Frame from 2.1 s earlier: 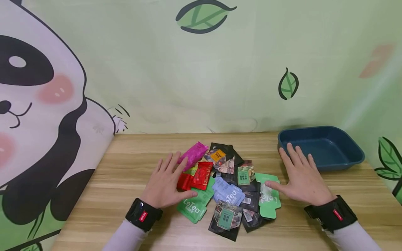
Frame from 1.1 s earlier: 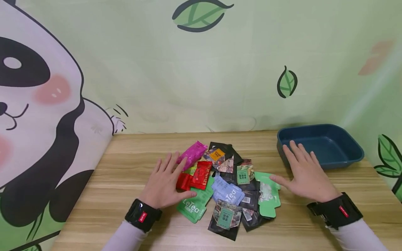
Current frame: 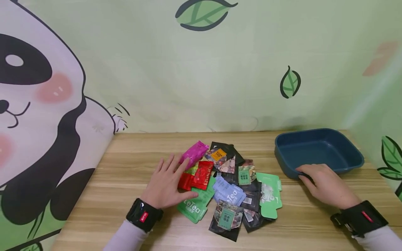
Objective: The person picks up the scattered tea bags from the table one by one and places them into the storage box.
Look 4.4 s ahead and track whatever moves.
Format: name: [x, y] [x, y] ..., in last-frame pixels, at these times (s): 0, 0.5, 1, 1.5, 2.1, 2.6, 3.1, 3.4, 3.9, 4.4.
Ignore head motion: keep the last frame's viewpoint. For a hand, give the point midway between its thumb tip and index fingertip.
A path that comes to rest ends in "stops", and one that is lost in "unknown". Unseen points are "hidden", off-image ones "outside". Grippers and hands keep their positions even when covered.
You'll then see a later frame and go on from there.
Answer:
dark blue plastic storage box: [319, 151] [296, 160] [272, 165] [264, 168] stops
plain red foil tea packet: [186, 182] [181, 182] [174, 182] [160, 179] [198, 164] [242, 158] [245, 167] stops
magenta foil tea packet: [194, 154] [194, 154] [194, 154] [194, 154] [194, 154] [194, 154] [194, 154] [190, 150] [188, 147] [186, 147]
left hand: [191, 171] [183, 174] [175, 177] [163, 177] [197, 162] [235, 157] [240, 147] [210, 142] [188, 145] [184, 149]
right hand: [286, 171] [260, 177] [237, 181] [242, 168] [285, 151] [286, 155] stops

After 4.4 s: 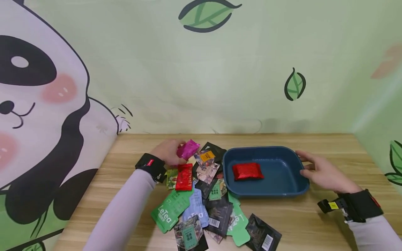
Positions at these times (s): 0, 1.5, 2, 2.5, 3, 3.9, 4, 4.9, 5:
magenta foil tea packet: [188, 149] [244, 158] [258, 173] [257, 175] [253, 184] stops
red tea packet with gold lettering: [184, 177] [184, 177] [184, 177] [184, 177] [184, 177] [182, 177] [183, 177] [201, 160] [210, 158]
left hand: [186, 150] [233, 156] [246, 168] [246, 170] [222, 159] [187, 172] [188, 172] [205, 156] [213, 154]

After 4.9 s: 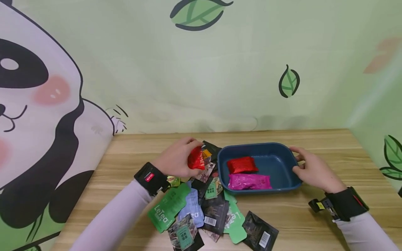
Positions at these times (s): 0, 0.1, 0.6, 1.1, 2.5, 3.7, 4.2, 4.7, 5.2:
red tea packet with gold lettering: [196, 159] [205, 156] [245, 158] [268, 164] stops
green LeTea sachet: [168, 207] [168, 207] [168, 207] [168, 207] [168, 207] [182, 189] [224, 167] [245, 158] [248, 156]
left hand: [201, 155] [209, 153] [243, 152] [266, 158] [178, 182] [182, 185] [218, 165] [237, 156] [241, 152]

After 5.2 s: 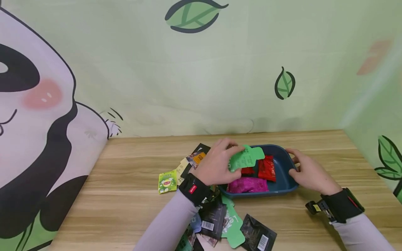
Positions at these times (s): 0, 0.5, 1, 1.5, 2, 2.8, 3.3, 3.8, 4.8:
green LeTea sachet: [246, 158] [242, 168] stops
left hand: [239, 154] [232, 157] [213, 178] [197, 198] [194, 211] [193, 233] [192, 234] [190, 234] [191, 231]

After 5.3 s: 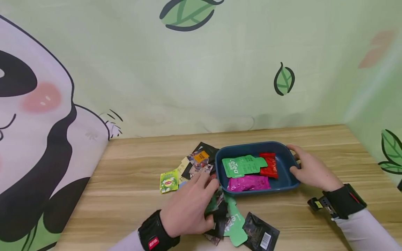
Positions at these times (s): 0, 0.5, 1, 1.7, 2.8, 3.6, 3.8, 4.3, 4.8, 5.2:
black tea sachet with green label: [215, 207] [254, 176] [272, 175] [266, 176] stops
light blue LeTea sachet: [183, 185] [183, 185] [183, 185] [183, 185] [183, 185] [187, 209] [188, 209] [189, 209] [202, 190] [227, 174]
left hand: [212, 196] [245, 172] [264, 168] [266, 172] [198, 199] [193, 201] [193, 201] [195, 201] [206, 184] [227, 169]

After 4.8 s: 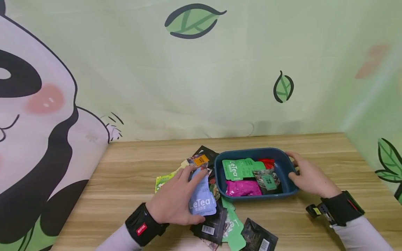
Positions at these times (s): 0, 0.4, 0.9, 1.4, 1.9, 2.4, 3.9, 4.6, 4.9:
light blue LeTea sachet: [202, 194] [227, 178] [253, 171] [280, 181] [273, 177] stops
yellow-green Lipton tea bag: [163, 183] [163, 183] [163, 183] [163, 183] [163, 183] hidden [164, 185] [164, 186] [173, 178]
left hand: [205, 188] [226, 174] [249, 166] [273, 167] [253, 166] [206, 164] [167, 180] [166, 182] [174, 176]

